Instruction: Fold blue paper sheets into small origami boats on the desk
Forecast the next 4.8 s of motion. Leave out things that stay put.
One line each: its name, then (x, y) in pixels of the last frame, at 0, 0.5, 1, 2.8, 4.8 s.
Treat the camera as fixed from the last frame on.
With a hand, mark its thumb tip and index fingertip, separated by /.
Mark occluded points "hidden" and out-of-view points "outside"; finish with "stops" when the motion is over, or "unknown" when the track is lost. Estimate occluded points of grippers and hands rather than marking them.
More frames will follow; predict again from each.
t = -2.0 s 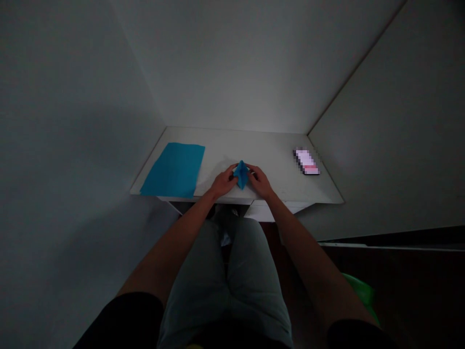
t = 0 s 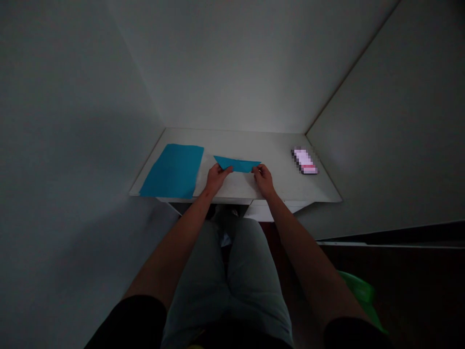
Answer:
blue origami paper boat: (238, 165) (241, 168) (237, 168) (278, 151) (278, 151)
blue origami paper sheet: (174, 171) (174, 171) (174, 171) (174, 171) (253, 175)
left hand: (233, 165)/(228, 166) (233, 163)/(230, 171) (223, 159)/(225, 172) (231, 170)/(233, 172) (227, 167)/(222, 161)
right hand: (253, 166)/(255, 171) (253, 165)/(250, 177) (258, 164)/(254, 163) (195, 186)/(196, 178) (288, 161)/(280, 158)

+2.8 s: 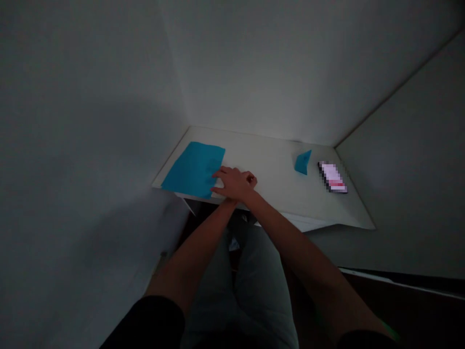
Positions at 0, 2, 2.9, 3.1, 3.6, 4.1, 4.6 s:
blue origami paper sheet: (195, 170) (274, 184) (259, 190) (262, 191) (267, 190) (260, 175) (262, 187)
left hand: (252, 176)/(253, 179) (247, 172)/(242, 165) (246, 170)/(246, 167) (256, 181)/(257, 174) (267, 219)/(275, 199) (250, 169)/(249, 168) (254, 191)/(256, 176)
right hand: (214, 187)/(216, 179) (315, 175)/(305, 170) (256, 197)/(252, 184) (263, 199)/(257, 187) (283, 186)/(277, 182) (306, 180)/(291, 177) (279, 186)/(282, 183)

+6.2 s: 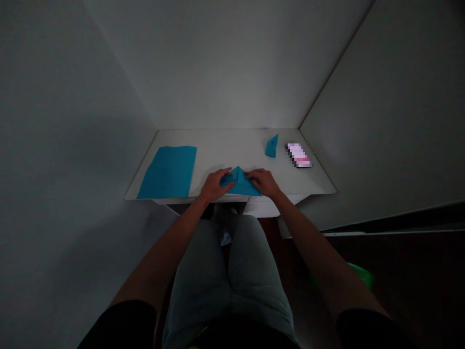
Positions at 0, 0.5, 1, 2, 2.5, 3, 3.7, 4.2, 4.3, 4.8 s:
left hand: (233, 183)/(232, 169) (237, 191)/(237, 176) (233, 185)/(235, 177) (235, 189)/(235, 179) (230, 178)/(232, 176) (223, 172)/(221, 165) (220, 170)/(220, 165) stops
right hand: (253, 181)/(245, 179) (244, 189)/(243, 178) (244, 187)/(243, 178) (245, 184)/(243, 181) (247, 180)/(246, 179) (254, 170)/(254, 172) stops

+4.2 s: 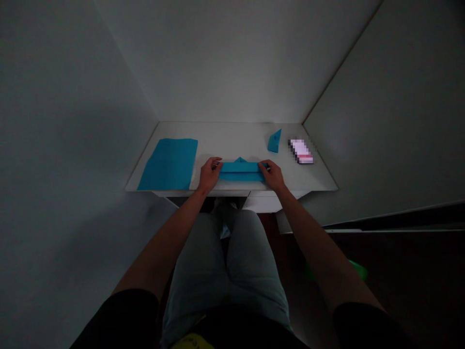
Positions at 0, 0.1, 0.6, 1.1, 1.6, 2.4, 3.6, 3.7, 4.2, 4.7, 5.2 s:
left hand: (221, 163)/(221, 159) (221, 163)/(221, 159) (221, 163)/(221, 160) (223, 169)/(225, 163) (240, 191)/(242, 174) (233, 167)/(232, 168) (226, 170)/(228, 168) (224, 173)/(229, 170) (230, 171)/(228, 169) (222, 162)/(213, 153) (223, 162)/(218, 160)
right hand: (258, 163)/(258, 166) (259, 163)/(258, 166) (259, 163)/(258, 166) (256, 169)/(253, 162) (254, 169)/(251, 168) (257, 163)/(253, 166) (263, 162)/(267, 160) (263, 162)/(265, 160) (261, 163)/(261, 161) (257, 168)/(255, 160) (255, 168)/(257, 159)

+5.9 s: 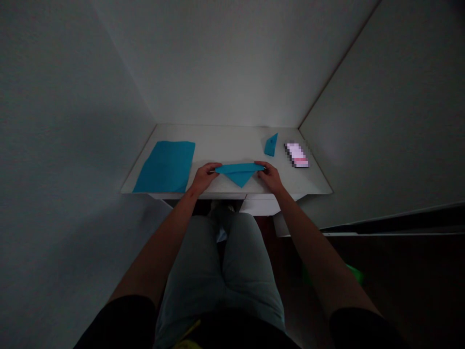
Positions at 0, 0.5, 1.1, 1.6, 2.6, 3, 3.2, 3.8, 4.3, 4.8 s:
blue origami paper sheet: (240, 174) (239, 161) (238, 164) (237, 165) (236, 176) (236, 179) (237, 179) (239, 186) (232, 171) (236, 167)
left hand: (218, 173)/(221, 166) (223, 166)/(217, 166) (223, 170)/(220, 167) (222, 166)/(217, 169) (228, 180)/(230, 170) (227, 176)/(228, 167) (228, 178)/(231, 174) (235, 195)/(237, 182) (226, 171)/(221, 171) (233, 181)/(232, 175)
right hand: (257, 172)/(254, 164) (254, 168)/(258, 166) (252, 172)/(254, 165) (252, 171)/(254, 166) (244, 182)/(239, 177) (247, 175)/(245, 172) (246, 176)/(243, 175) (245, 175)/(246, 172) (246, 172)/(245, 172) (237, 169)/(239, 172)

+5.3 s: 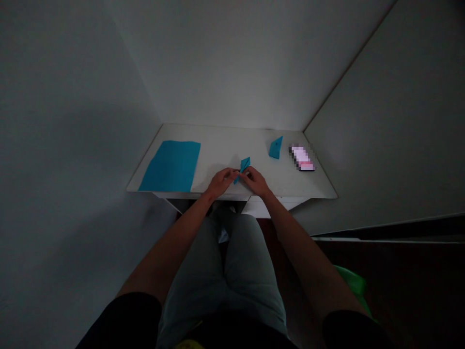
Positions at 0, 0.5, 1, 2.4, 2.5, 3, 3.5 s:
blue origami paper sheet: (243, 168) (237, 170) (237, 173) stops
left hand: (238, 173)/(236, 179) (236, 168)/(236, 169) (233, 166)/(232, 173) (237, 173)/(230, 166) (238, 174)/(232, 167) (238, 174)/(235, 166) (234, 171)/(235, 162)
right hand: (239, 174)/(243, 177) (238, 180)/(237, 164) (237, 179)/(236, 164) (237, 176)/(233, 171) (237, 177)/(233, 170) (235, 180)/(237, 167) (244, 173)/(241, 166)

